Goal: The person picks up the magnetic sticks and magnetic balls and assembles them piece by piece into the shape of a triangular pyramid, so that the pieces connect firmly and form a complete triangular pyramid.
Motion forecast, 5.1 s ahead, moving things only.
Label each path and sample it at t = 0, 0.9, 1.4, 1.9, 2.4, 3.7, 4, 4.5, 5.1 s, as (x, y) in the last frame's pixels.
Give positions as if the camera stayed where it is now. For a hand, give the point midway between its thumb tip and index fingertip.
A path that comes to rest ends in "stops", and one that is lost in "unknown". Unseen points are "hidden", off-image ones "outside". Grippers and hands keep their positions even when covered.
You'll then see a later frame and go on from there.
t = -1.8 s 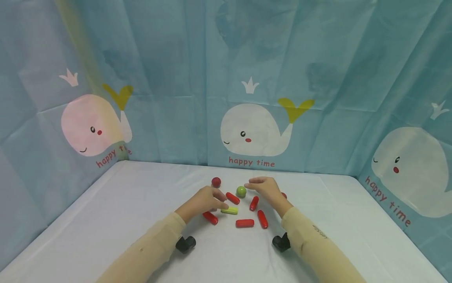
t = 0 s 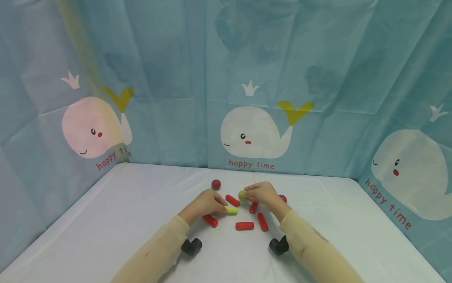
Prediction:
yellow-green magnetic stick: (230, 210) (229, 201) stops
green magnetic ball: (243, 196) (246, 202) stops
left hand: (223, 210) (221, 202) (222, 203) (222, 202) (219, 196) (204, 194) (207, 197) (210, 202) (212, 199)
right hand: (239, 193) (243, 200) stops

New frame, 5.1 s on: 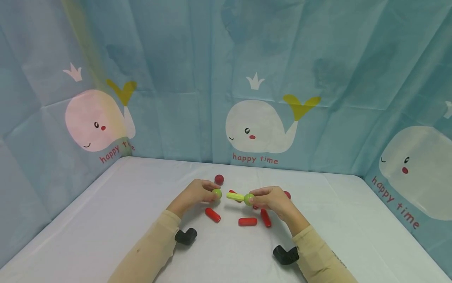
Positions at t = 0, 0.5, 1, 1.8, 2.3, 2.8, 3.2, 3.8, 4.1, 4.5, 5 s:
yellow-green magnetic stick: (236, 197) (236, 196) (236, 196) (236, 195) (237, 198) (239, 199) (241, 203) (245, 203) stops
green magnetic ball: (249, 200) (250, 199) (250, 199) (249, 198) (250, 205) (252, 209) (255, 214) (258, 214) stops
green magnetic ball: (217, 194) (219, 193) (221, 193) (223, 191) (224, 192) (228, 192) (231, 195) (234, 193) stops
left hand: (215, 194) (217, 194) (219, 194) (220, 191) (222, 192) (226, 193) (229, 195) (216, 204) (210, 212) (209, 217) (213, 212)
right hand: (245, 198) (245, 198) (246, 198) (245, 197) (242, 201) (239, 203) (237, 203) (240, 203) stops

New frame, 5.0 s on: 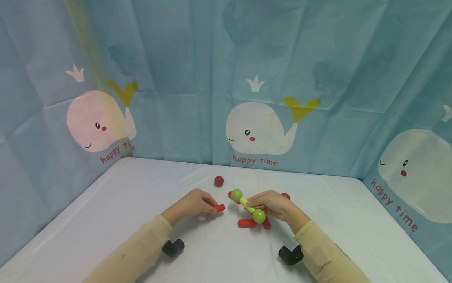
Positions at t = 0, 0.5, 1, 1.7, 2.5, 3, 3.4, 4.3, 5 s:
green magnetic ball: (237, 195) (234, 195) (235, 192) (239, 193) (244, 188) stops
red magnetic stick: (218, 208) (223, 203) (224, 201) (228, 197) (231, 192) stops
dark red magnetic ball: (219, 181) (219, 181) (219, 181) (219, 181) (219, 181) (219, 181) (219, 182) (213, 196) (216, 198)
left hand: (212, 212) (219, 206) (220, 204) (223, 200) (212, 177) (214, 177) (217, 180) (211, 197) (213, 198)
right hand: (242, 203) (240, 203) (240, 202) (240, 197) (244, 193) stops

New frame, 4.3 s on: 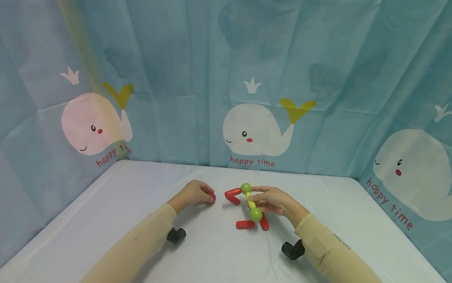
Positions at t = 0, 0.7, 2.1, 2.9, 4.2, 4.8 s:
yellow-green magnetic stick: (251, 201) (249, 203) (236, 205) (236, 210) stops
green magnetic ball: (256, 215) (254, 215) (244, 217) (245, 221) stops
green magnetic ball: (246, 189) (244, 189) (228, 194) (228, 200) stops
red magnetic stick: (233, 192) (231, 194) (217, 203) (218, 209) stops
dark red magnetic ball: (211, 197) (214, 200) (207, 211) (206, 217) (206, 216) hidden
red magnetic stick: (245, 225) (245, 225) (245, 225) (245, 225) (247, 232) (236, 235)
left hand: (209, 198) (211, 200) (203, 212) (204, 216) (238, 234) (228, 238)
right hand: (246, 193) (244, 195) (229, 203) (232, 209) (240, 214) (239, 217)

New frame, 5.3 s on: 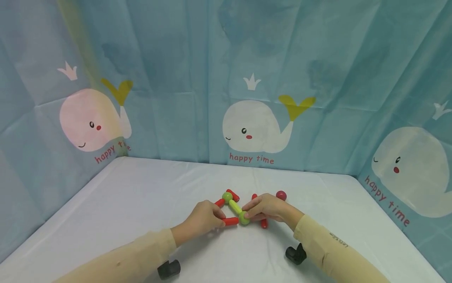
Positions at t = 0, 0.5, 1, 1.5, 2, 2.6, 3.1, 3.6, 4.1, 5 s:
left hand: (222, 226) (217, 220) (200, 210) (204, 212) (206, 213) (207, 215) stops
right hand: (238, 214) (237, 215) (237, 218) (237, 218) (237, 215) (237, 215) (258, 203) (265, 216) (260, 218) (254, 216)

